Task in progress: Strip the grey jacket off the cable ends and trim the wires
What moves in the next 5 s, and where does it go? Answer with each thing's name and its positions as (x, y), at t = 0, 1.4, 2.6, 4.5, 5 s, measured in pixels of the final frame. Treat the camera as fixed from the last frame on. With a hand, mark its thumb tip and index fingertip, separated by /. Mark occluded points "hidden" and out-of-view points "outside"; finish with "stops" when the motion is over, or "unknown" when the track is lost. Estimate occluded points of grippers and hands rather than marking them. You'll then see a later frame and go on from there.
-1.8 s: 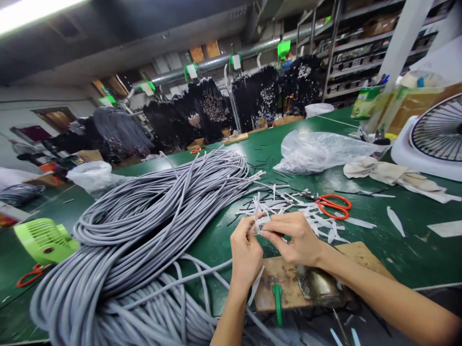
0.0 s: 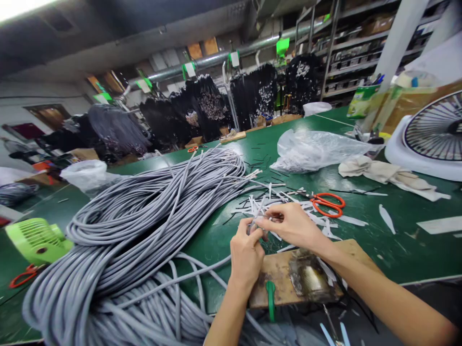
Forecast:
thin dark blade tool: (274, 219) hidden hidden (273, 200) (282, 201)
left hand: (252, 237)/(268, 238) (253, 240)/(266, 247) (248, 229)/(235, 239) unknown
right hand: (261, 217)/(270, 228) (291, 180)/(288, 183) (249, 227)/(248, 211) (264, 198)/(265, 203) unknown

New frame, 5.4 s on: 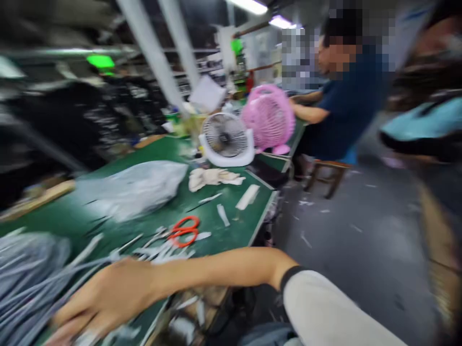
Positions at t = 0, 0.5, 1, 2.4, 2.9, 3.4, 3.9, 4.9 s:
red-handled scissors: (176, 233) (176, 233) (176, 233) (176, 233) (176, 233) (176, 233) (176, 233) (109, 285)
thin dark blade tool: (56, 337) (78, 323) hidden (100, 295) hidden hidden hidden hidden

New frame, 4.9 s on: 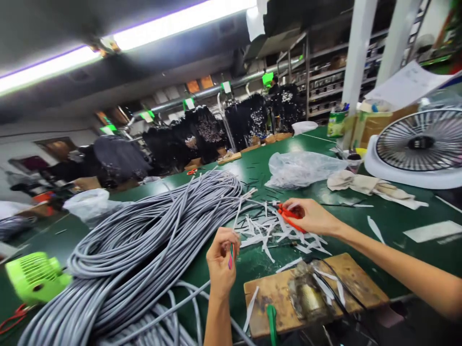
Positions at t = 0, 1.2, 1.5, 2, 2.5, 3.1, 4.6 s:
grey cable: (231, 250) (239, 234) (235, 234) (233, 241) (232, 237) (233, 240) outside
red-handled scissors: (287, 215) (258, 224) (254, 224) (253, 226) (258, 234) (260, 242) (325, 208)
left hand: (236, 240)/(237, 246) (245, 237)/(241, 220) (239, 230)/(240, 225) (231, 230)/(232, 229) (237, 236)/(232, 235) (239, 238)/(234, 243) (207, 252)/(204, 252)
right hand: (283, 220)/(281, 214) (243, 229)/(251, 224) (242, 228)/(250, 226) (241, 232)/(250, 229) (250, 238)/(261, 237) (261, 243)/(263, 245) (288, 239)/(284, 243)

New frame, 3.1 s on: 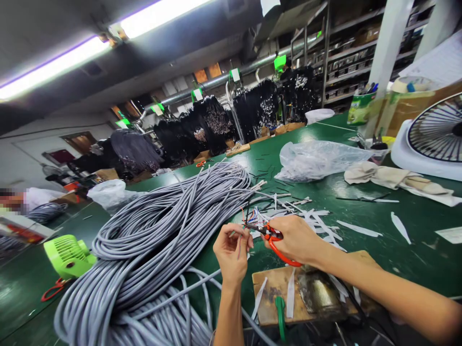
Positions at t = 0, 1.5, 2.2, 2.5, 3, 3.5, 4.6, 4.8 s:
grey cable: (243, 232) outside hidden hidden hidden hidden hidden hidden
grey cable: hidden (213, 247) (286, 195) (297, 200) (295, 206) (279, 203) (279, 205) (276, 205)
red-handled scissors: (271, 235) (339, 205) stops
left hand: (249, 231)/(244, 235) (216, 242)/(213, 242) (288, 203)/(292, 193) (297, 207)/(301, 200) (295, 215)/(299, 203) (281, 210)/(281, 200) (282, 209)/(282, 204) (278, 206)/(278, 203)
right hand: (271, 236)/(273, 238) (300, 234)/(295, 237) (289, 211)/(283, 202) (315, 180)/(307, 186) (298, 191)/(298, 202) (294, 201)/(290, 203) (292, 219)/(291, 227) (295, 203)/(298, 215)

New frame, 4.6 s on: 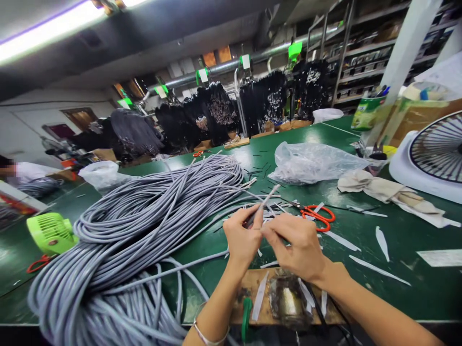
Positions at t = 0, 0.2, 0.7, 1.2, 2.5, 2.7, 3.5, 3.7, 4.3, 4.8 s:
right hand: (266, 226)/(265, 233) (273, 209)/(276, 221) (287, 202)/(278, 207) (269, 212)/(273, 226) (273, 212)/(272, 217) (273, 213)/(272, 218) (271, 216)/(271, 224) (260, 236)/(260, 241) (268, 211)/(275, 227) (270, 214)/(271, 223)

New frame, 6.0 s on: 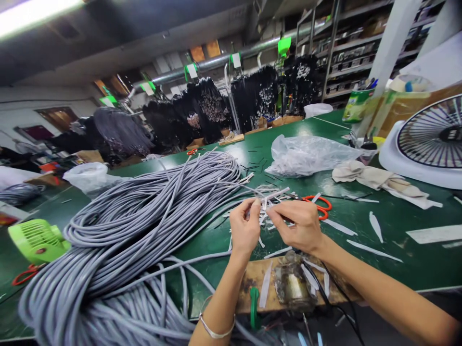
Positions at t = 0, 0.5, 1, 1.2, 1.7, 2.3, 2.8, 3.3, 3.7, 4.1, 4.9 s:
grey cable: (258, 203) (262, 200) (255, 192) (270, 199) (258, 201) (261, 203) (269, 206) (258, 200) (272, 203) (267, 206) (263, 203)
thin dark blade tool: (287, 213) (287, 216) (291, 200) (292, 194) hidden hidden (294, 209) (295, 199) (294, 195) (283, 203) hidden
left hand: (260, 201)/(266, 204) (266, 201)/(271, 205) (252, 190)/(260, 198) (268, 201)/(276, 208) (258, 209)/(262, 198) (259, 208)/(265, 199) (266, 211)/(268, 205) (259, 203)/(263, 208) (273, 206)/(272, 221) (268, 202)/(266, 219) (263, 204)/(257, 184)
right hand: (270, 212)/(269, 218) (272, 207)/(273, 215) (265, 205)/(269, 197) (275, 191)/(274, 199) (276, 200)/(276, 206) (277, 202)/(278, 208) (277, 203)/(279, 219) (276, 204)/(278, 191) (272, 202)/(274, 204) (269, 203)/(274, 205) (280, 189)/(274, 191)

